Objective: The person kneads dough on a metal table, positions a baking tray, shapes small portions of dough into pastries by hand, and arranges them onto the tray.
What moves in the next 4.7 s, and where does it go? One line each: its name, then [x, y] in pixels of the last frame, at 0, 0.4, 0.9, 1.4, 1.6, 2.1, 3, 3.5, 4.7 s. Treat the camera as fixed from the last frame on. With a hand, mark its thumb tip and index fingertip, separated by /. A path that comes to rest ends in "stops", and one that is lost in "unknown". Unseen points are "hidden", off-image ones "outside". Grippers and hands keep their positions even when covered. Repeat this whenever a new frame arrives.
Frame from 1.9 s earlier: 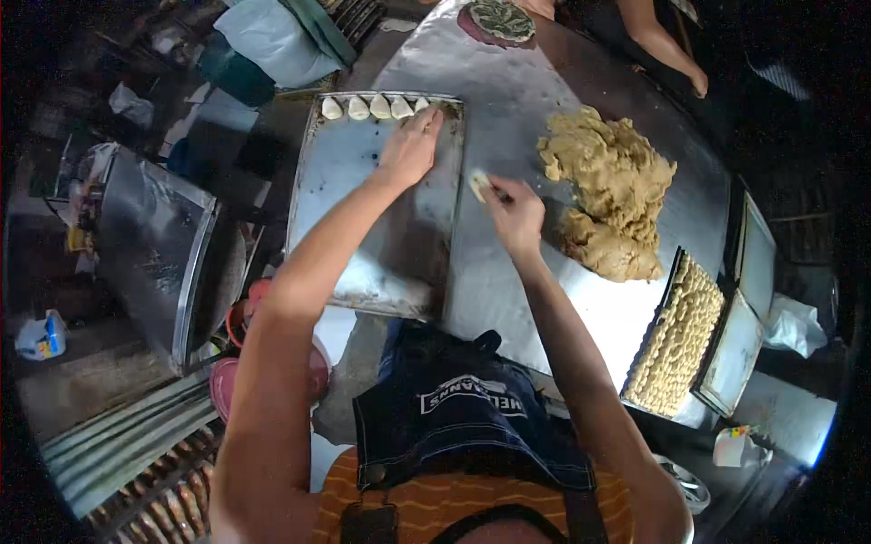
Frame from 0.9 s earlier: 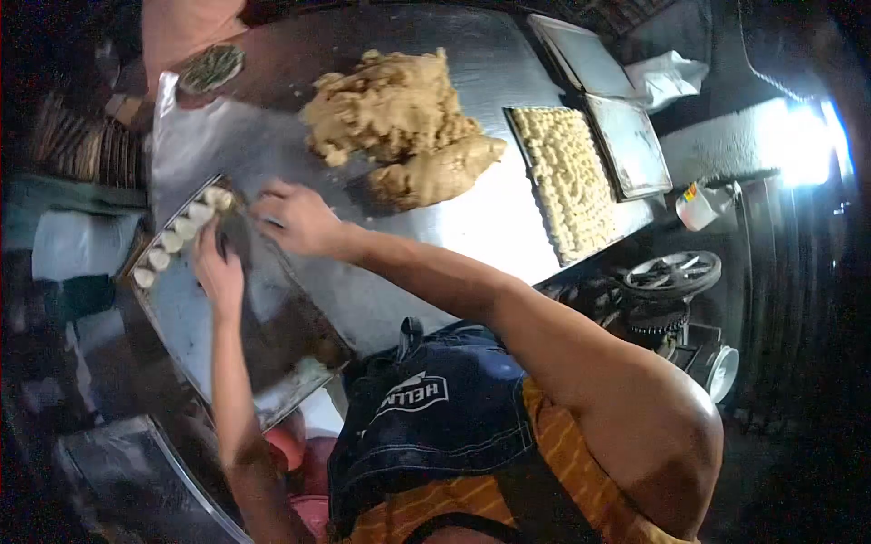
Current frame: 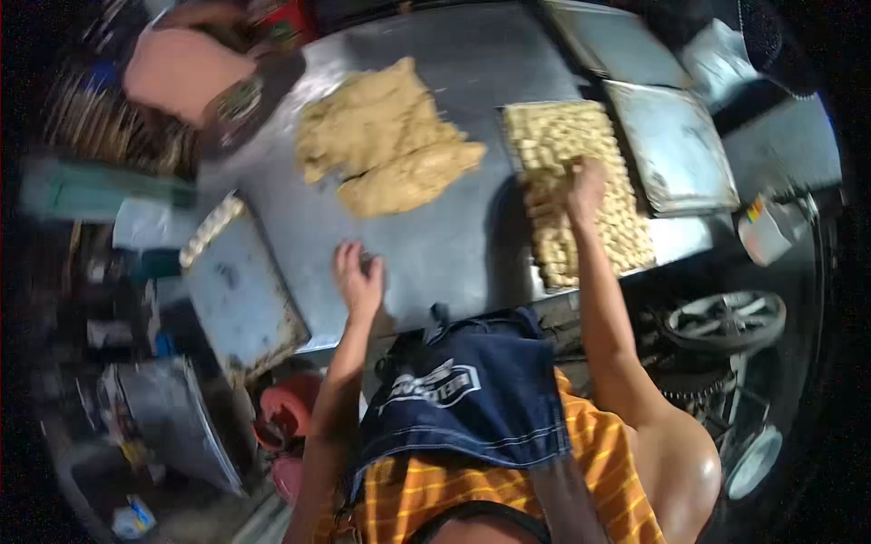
small pale dough pastry: hidden [478, 237] [475, 239] [472, 240] [466, 244] [384, 239] [421, 242] [457, 233] [453, 233]
pinch of tan filling: hidden hidden [351, 219] [353, 215] [347, 233] [347, 243] hidden hidden hidden
left hand: [376, 259]/[357, 242] [357, 216]/[348, 214] [355, 215]/[351, 215] [354, 225]/[353, 220] [348, 232]/[347, 227] [342, 243]/[346, 235] [352, 248]/[324, 238] [382, 243]/[371, 234] [336, 288]/[339, 282]
right hand: [563, 171]/[571, 166] [460, 233]/[475, 223] [445, 208]/[465, 180] [470, 243]/[476, 232] [469, 239]/[466, 240] [384, 231]/[384, 232] [426, 239]/[421, 233] [461, 227]/[457, 224] [461, 226]/[455, 224]

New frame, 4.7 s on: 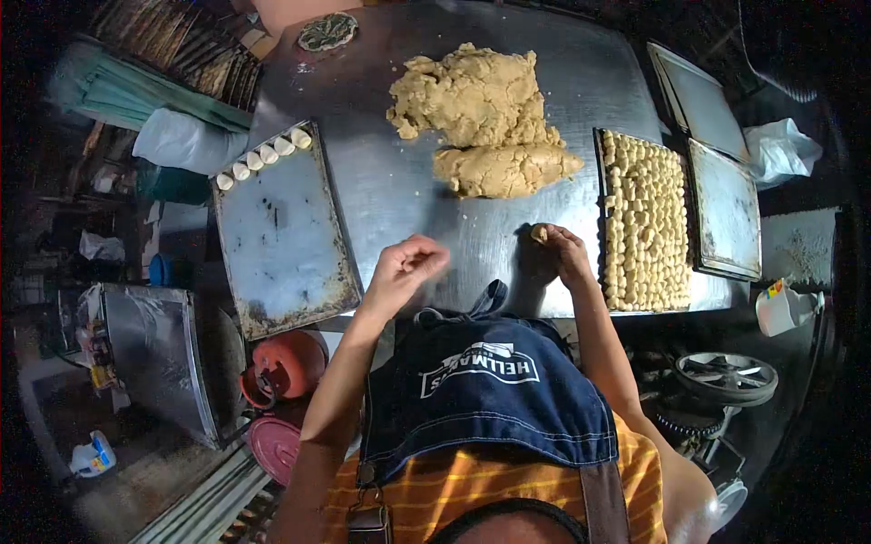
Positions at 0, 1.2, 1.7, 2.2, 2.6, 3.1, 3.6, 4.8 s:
small pale dough pastry: [540, 234] [538, 238] [540, 234] [536, 235] [538, 236] [537, 235] [538, 240] [505, 254]
pinch of tan filling: hidden hidden hidden [699, 508] [653, 526] [635, 513] hidden [498, 253]
left hand: [445, 260]/[451, 254] [495, 376]/[501, 366] outside outside outside outside [410, 383]/[402, 366] [501, 263]/[504, 252]
right hand: [551, 229]/[543, 226] [549, 230]/[541, 231] [550, 228]/[541, 226] [548, 232]/[541, 230] [548, 232]/[541, 230] [548, 231]/[541, 228] [547, 240]/[539, 236] [514, 263]/[507, 258]

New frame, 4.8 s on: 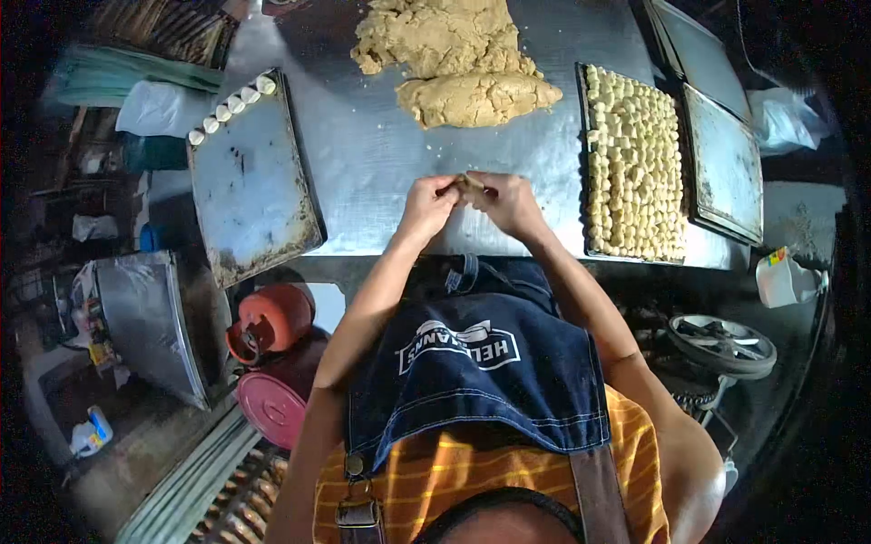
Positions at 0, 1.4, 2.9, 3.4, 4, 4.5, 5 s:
small pale dough pastry: [468, 182] hidden [491, 199] [232, 173] [193, 159] stops
left hand: [464, 192]/[468, 180] [505, 195]/[509, 185] [403, 250]/[403, 236] [239, 244]/[239, 233] [215, 269]/[211, 259] [238, 244]/[239, 233] [444, 184]/[414, 147]
right hand: [477, 191]/[470, 187] [514, 201]/[521, 200] [499, 211]/[495, 194] [235, 175]/[235, 164] [193, 168]/[190, 160] [199, 178]/[200, 169] [587, 157]/[589, 152]

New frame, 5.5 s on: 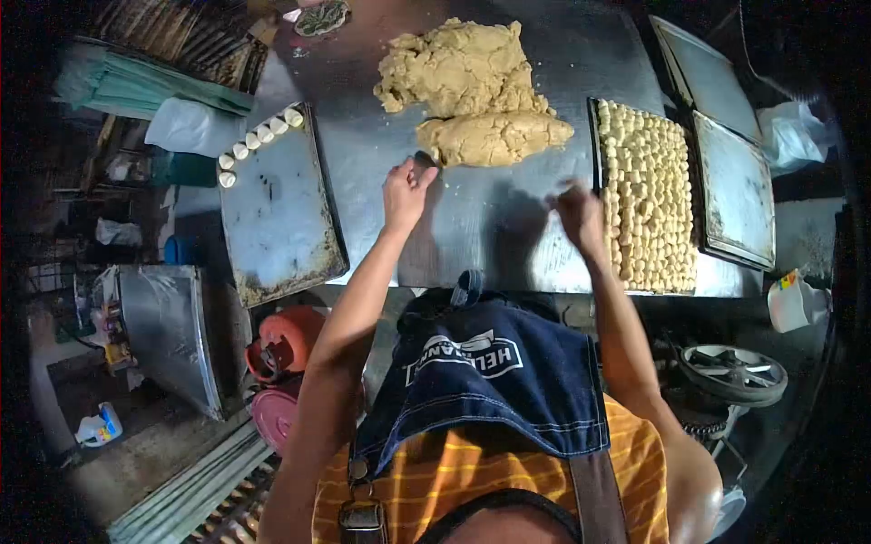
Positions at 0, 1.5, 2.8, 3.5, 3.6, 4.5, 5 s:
small pale dough pastry: [557, 203] [506, 200] [439, 187] [494, 197] [485, 194] [488, 206] [462, 202]
pinch of tan filling: hidden [425, 165] [445, 198] hidden hidden hidden hidden
left hand: [435, 175]/[418, 169] [425, 171]/[426, 156] [442, 199]/[441, 183] [494, 206]/[488, 199] [490, 209]/[485, 201] [487, 209]/[487, 206] [472, 212]/[475, 208]
right hand: [556, 197]/[560, 191] [518, 201]/[515, 200] [450, 188]/[445, 184] [496, 198]/[486, 191] [489, 200]/[480, 193] [499, 196]/[499, 197] [479, 196]/[479, 191]

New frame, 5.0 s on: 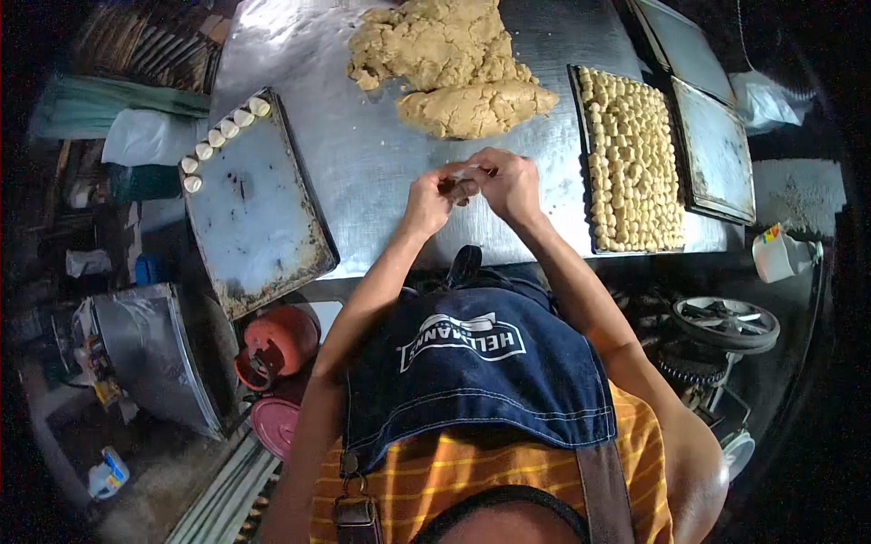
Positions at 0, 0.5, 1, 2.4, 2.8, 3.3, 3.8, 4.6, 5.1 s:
small pale dough pastry: [465, 177] [503, 174] [506, 185] [480, 184] [218, 184] [200, 170] stops
left hand: [470, 187]/[472, 183] [509, 184]/[512, 178] [491, 193]/[499, 186] [353, 233]/[352, 221] [199, 201]/[182, 188] [202, 197]/[189, 183] [251, 207]/[237, 184] [426, 155]/[405, 139] [412, 108]/[414, 92]
right hand: [478, 169]/[476, 164] [495, 189]/[504, 185] [502, 146]/[522, 143] [479, 191]/[481, 182] [221, 186]/[220, 175] [206, 179]/[199, 171] [241, 185]/[235, 172] [638, 150]/[637, 149] [535, 160]/[548, 155]

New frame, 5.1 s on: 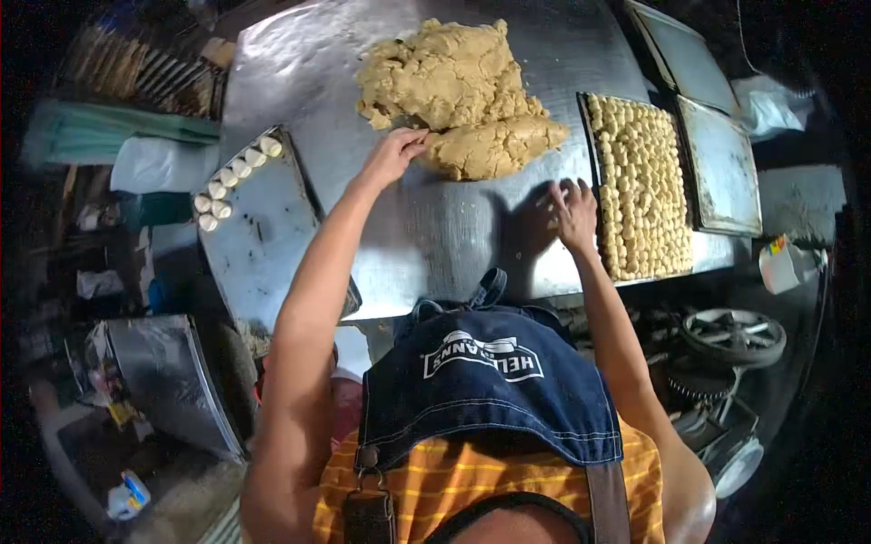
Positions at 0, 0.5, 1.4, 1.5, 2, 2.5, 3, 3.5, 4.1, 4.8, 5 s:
small pale dough pastry: [558, 201] [533, 204] [479, 212] [459, 204] [469, 219] [467, 217] [469, 211] [484, 226] [508, 225] [530, 225] hidden
pinch of tan filling: [426, 141] [391, 159] [416, 198] [419, 203] [463, 222] [463, 219] hidden hidden hidden hidden hidden
left hand: [426, 149]/[427, 132] [398, 163]/[394, 152] [419, 199]/[415, 195] [418, 201]/[424, 205] [460, 219]/[461, 213] [459, 218]/[460, 204] [468, 215]/[471, 200] [481, 228]/[480, 222] [507, 242]/[511, 232] [508, 250]/[500, 201] [486, 209]/[450, 150]
right hand: [548, 198]/[560, 190] [537, 191]/[569, 168] [479, 205]/[474, 208] [461, 195]/[456, 201] [471, 215]/[460, 210] [471, 213]/[462, 209] [480, 219]/[474, 217] [498, 226]/[492, 225] [497, 252]/[496, 251] [535, 188]/[549, 181] [509, 178]/[539, 163]

